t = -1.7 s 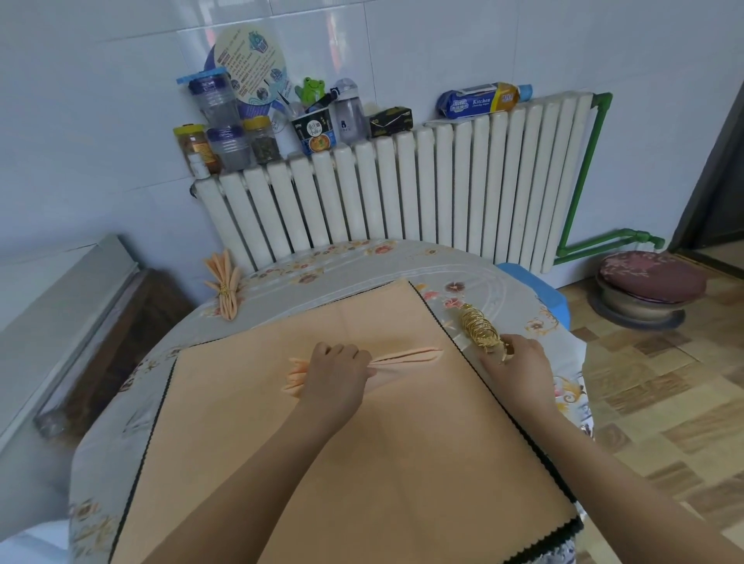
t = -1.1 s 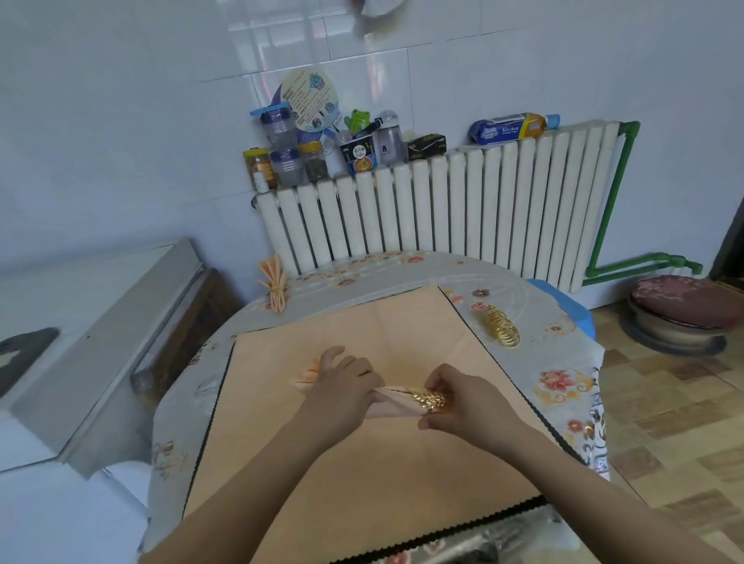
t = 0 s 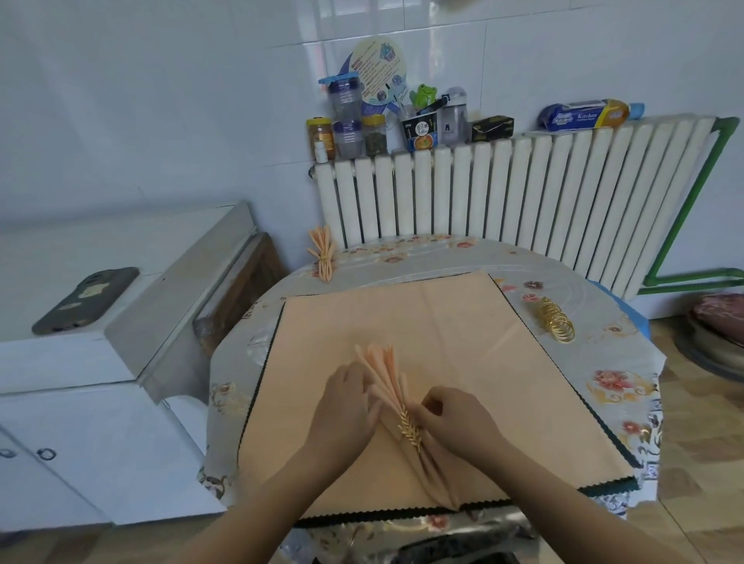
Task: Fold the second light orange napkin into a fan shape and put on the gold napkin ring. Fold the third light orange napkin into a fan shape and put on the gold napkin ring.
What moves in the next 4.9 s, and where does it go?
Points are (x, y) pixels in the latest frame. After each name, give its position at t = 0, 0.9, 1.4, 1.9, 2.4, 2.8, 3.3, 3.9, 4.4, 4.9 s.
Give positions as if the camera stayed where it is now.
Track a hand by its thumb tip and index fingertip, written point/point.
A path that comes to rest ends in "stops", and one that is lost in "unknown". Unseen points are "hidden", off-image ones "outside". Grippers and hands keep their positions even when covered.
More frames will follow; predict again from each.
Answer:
light orange fan-folded napkin: (407, 424) (390, 322) (366, 264) (351, 252) stops
gold leaf napkin ring: (409, 428) (391, 332) (366, 270) (351, 256) stops
light orange cloth napkin: (424, 366) (424, 366) (424, 366) (424, 366) (424, 366) (424, 366) (424, 366) (424, 366) (406, 378) (407, 376)
left hand: (385, 395)/(379, 383) (379, 314)/(384, 319) (355, 255)/(361, 263) (353, 257)/(347, 253) (348, 255)/(340, 253) (347, 257)/(340, 250) (357, 319)/(356, 310) (373, 488)/(373, 467) (397, 503)/(393, 496) (407, 511)/(396, 498)
right hand: (406, 402)/(421, 417) (399, 307)/(401, 314) (375, 257)/(375, 260) (359, 249)/(358, 252) (359, 250)/(354, 254) (367, 256)/(362, 257) (382, 307)/(374, 301) (440, 492)/(426, 453) (448, 495)/(455, 496) (449, 475)/(455, 484)

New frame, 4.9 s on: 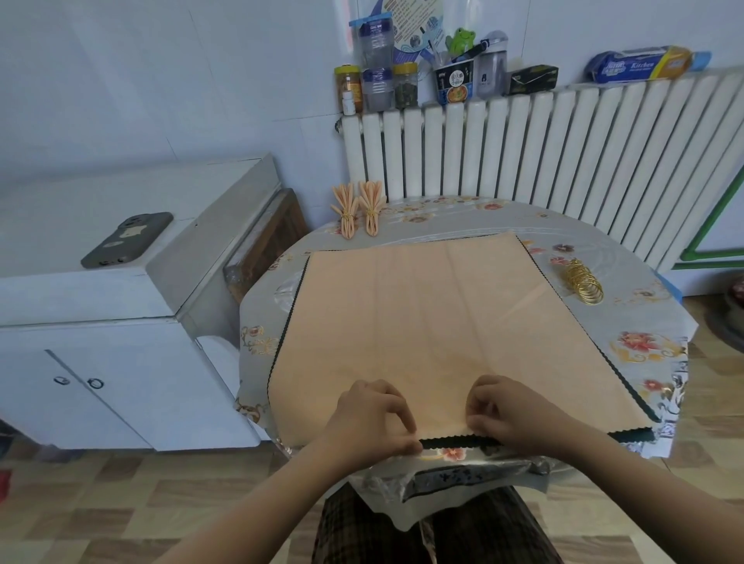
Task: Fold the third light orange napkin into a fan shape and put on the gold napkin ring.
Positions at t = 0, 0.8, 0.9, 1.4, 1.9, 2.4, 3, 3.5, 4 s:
light orange cloth napkin: (430, 326) (428, 327) (429, 336) (420, 340) (413, 338) (409, 337) (436, 323) (440, 309) (430, 296)
left hand: (426, 442)/(415, 431) (393, 371)/(370, 387) (392, 370)/(364, 374) (365, 297)/(365, 305) (359, 268)/(362, 274) (355, 266)/(363, 267) (423, 289)/(419, 271) (428, 296)/(421, 297) (433, 319)/(425, 297)
right hand: (467, 416)/(473, 422) (474, 363)/(494, 382) (474, 362)/(498, 376) (456, 281)/(461, 285) (443, 263)/(445, 265) (437, 258)/(443, 262) (471, 256)/(470, 259) (493, 269)/(481, 257) (459, 320)/(453, 306)

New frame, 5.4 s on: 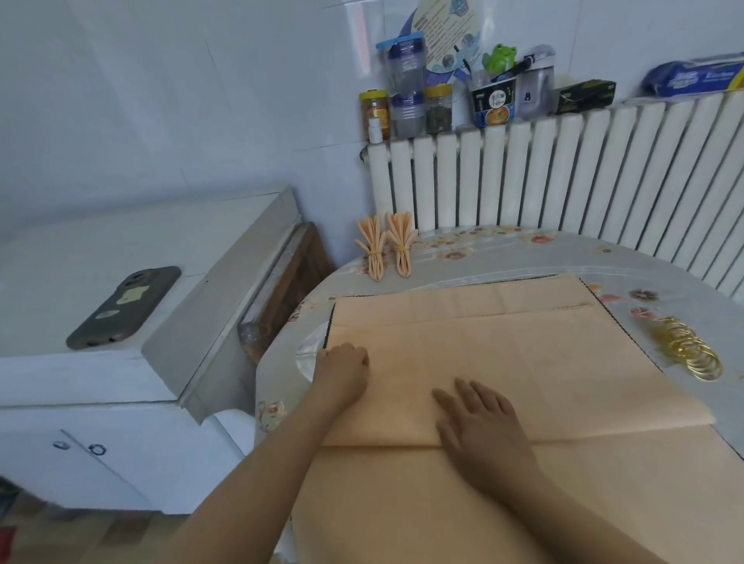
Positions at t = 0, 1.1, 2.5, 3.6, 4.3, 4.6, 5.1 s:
light orange cloth napkin: (465, 372) (500, 373) (495, 381) (489, 381) (486, 381) (490, 383) (492, 389)
left hand: (360, 356)/(365, 355) (459, 412)/(458, 405) (452, 356)/(444, 331) (454, 353)/(448, 326) (472, 356)/(456, 331) (484, 367)/(463, 331) (484, 369)/(461, 330)
right hand: (440, 420)/(434, 396) (466, 387)/(452, 399) (470, 440)/(476, 444) (582, 302)/(574, 312) (499, 420)/(493, 414) (490, 415)/(489, 422) (482, 439)/(474, 426)

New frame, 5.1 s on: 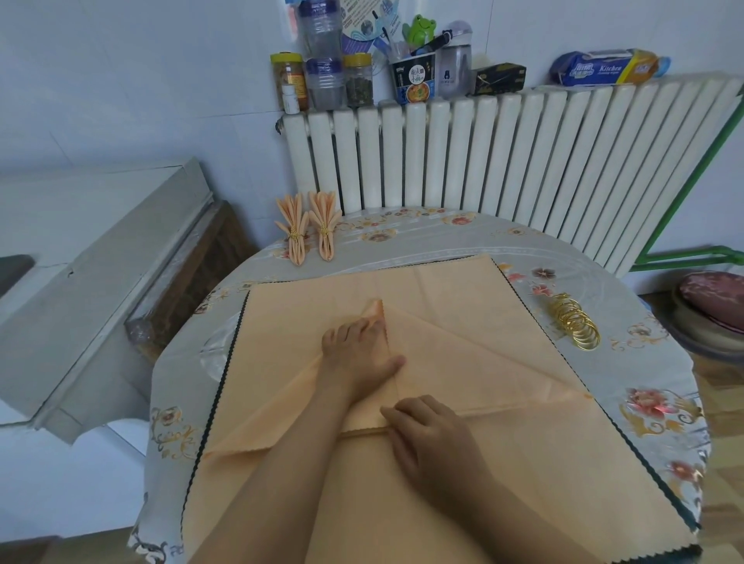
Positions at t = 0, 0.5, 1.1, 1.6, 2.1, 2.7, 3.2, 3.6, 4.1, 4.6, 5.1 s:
light orange cloth napkin: (407, 372) (397, 369) (394, 367) (415, 358) (418, 358) (421, 358) (419, 356) (422, 364) (423, 364) (419, 401) (402, 384)
left hand: (400, 353)/(379, 314) (366, 397)/(368, 395) (313, 384)/(330, 381) (362, 331)/(355, 310) (357, 329)/(362, 302) (372, 317)/(372, 297) (376, 408)/(400, 381) (413, 416)/(406, 409) (435, 415)/(423, 407) (403, 447)/(397, 445) (400, 434)/(385, 435)
right hand: (391, 426)/(385, 413) (391, 425)/(400, 433) (379, 424)/(397, 428) (384, 398)/(404, 410) (387, 398)/(404, 408) (386, 407)/(388, 408) (393, 405)/(405, 408) (443, 434)/(437, 426) (470, 430)/(472, 427) (526, 387)/(506, 382) (418, 329)/(414, 321)

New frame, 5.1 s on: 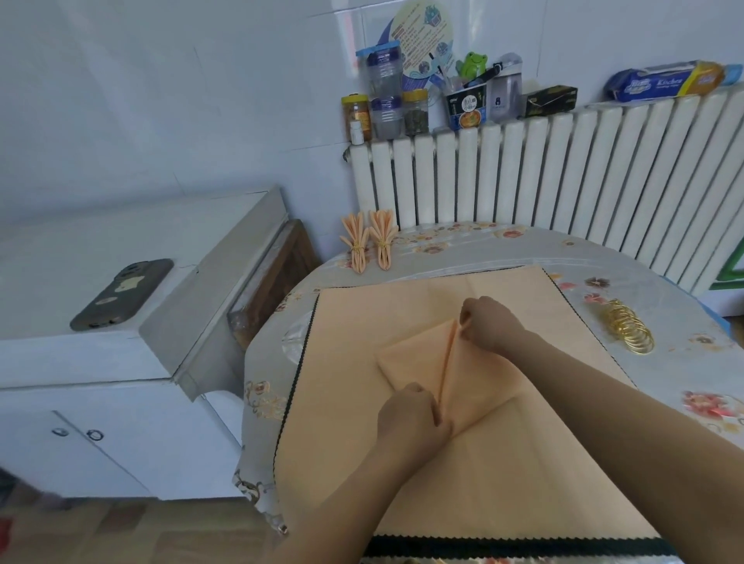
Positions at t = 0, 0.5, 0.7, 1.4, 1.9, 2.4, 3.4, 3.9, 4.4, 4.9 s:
light orange cloth napkin: (451, 372) (446, 372) (444, 373) (449, 370) (442, 406) (442, 439) (447, 437) (449, 428) (445, 417) (445, 416)
left hand: (449, 411)/(436, 414) (441, 410)/(438, 392) (443, 409)/(453, 388) (427, 405)/(447, 401) (461, 423)/(468, 413) (481, 427)/(482, 395) (436, 464)/(435, 444) (441, 491)/(434, 462) (426, 431)/(413, 459) (423, 431)/(433, 423)
right hand: (466, 326)/(463, 319) (454, 332)/(461, 322) (459, 327)/(470, 327) (431, 433)/(428, 428) (503, 451)/(491, 456) (501, 452)/(486, 435) (501, 456)/(496, 455) (492, 460)/(502, 462) (499, 440)/(490, 434) (490, 440)/(489, 441)

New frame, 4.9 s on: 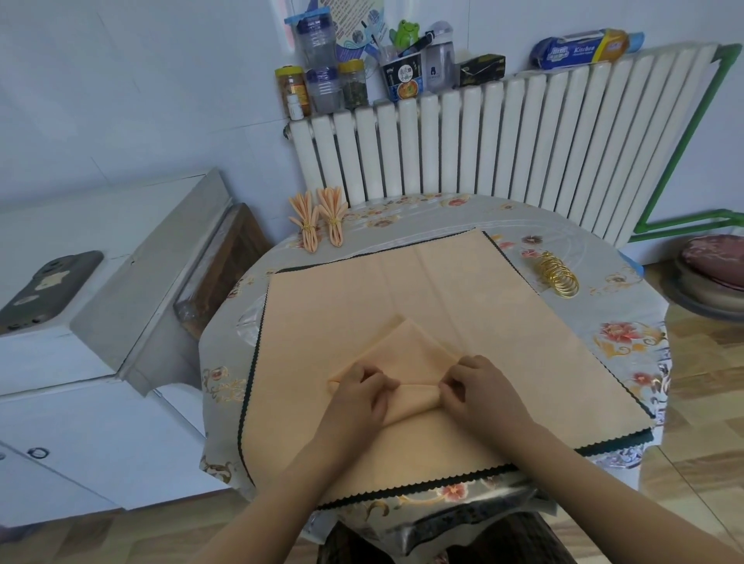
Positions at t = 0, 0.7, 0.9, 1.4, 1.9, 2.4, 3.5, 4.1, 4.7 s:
light orange cloth napkin: (405, 372) (413, 382) (414, 385) (408, 382) (415, 388) (414, 387) (406, 394) (415, 348) (388, 397)
left hand: (385, 389)/(394, 381) (435, 354)/(439, 348) (440, 348)/(441, 340) (428, 376)/(433, 363) (410, 385)/(419, 367) (407, 387)/(413, 378) (414, 385)/(409, 372) (408, 336)/(407, 339) (376, 402)/(356, 393)
right hand: (447, 388)/(445, 389) (442, 399)/(451, 398) (441, 401)/(447, 393) (447, 387)/(450, 374) (468, 389)/(464, 388) (476, 395)/(480, 397) (442, 374)/(443, 363) (457, 374)/(449, 368) (433, 390)/(428, 381)

